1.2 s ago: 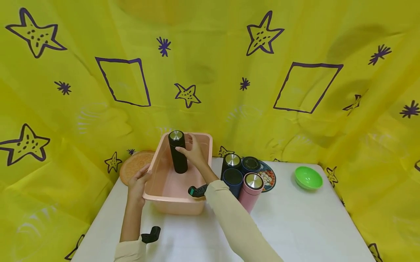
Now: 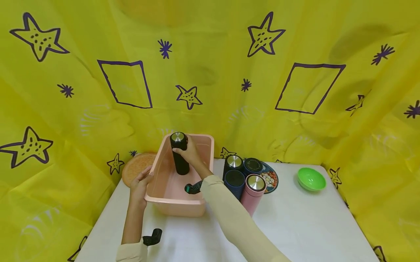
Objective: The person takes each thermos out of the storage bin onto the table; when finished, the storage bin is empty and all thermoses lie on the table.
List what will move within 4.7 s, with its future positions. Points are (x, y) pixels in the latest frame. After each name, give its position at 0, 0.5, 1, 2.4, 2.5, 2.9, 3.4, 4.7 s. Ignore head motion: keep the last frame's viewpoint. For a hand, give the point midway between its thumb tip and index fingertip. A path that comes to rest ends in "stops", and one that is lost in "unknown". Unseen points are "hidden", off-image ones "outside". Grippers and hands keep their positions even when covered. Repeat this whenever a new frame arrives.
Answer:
black thermos with silver lid: (180, 154) (180, 155) (181, 155) (180, 151) (180, 151) (180, 151) (180, 151) (198, 157)
right hand: (182, 141) (181, 143) (180, 144) (180, 138) (180, 138) (180, 138) (180, 136) (198, 141)

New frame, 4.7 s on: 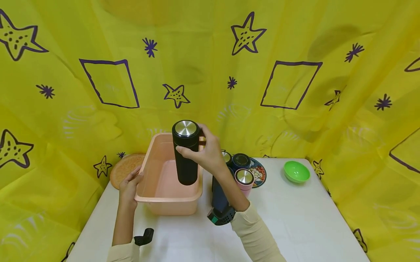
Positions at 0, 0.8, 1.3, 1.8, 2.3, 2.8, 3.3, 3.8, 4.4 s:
black thermos with silver lid: (186, 154) (204, 168) (217, 182) (226, 197) (230, 203) (231, 207) stops
right hand: (186, 138) (208, 154) (220, 170) (230, 185) (234, 192) (233, 194) (233, 198) stops

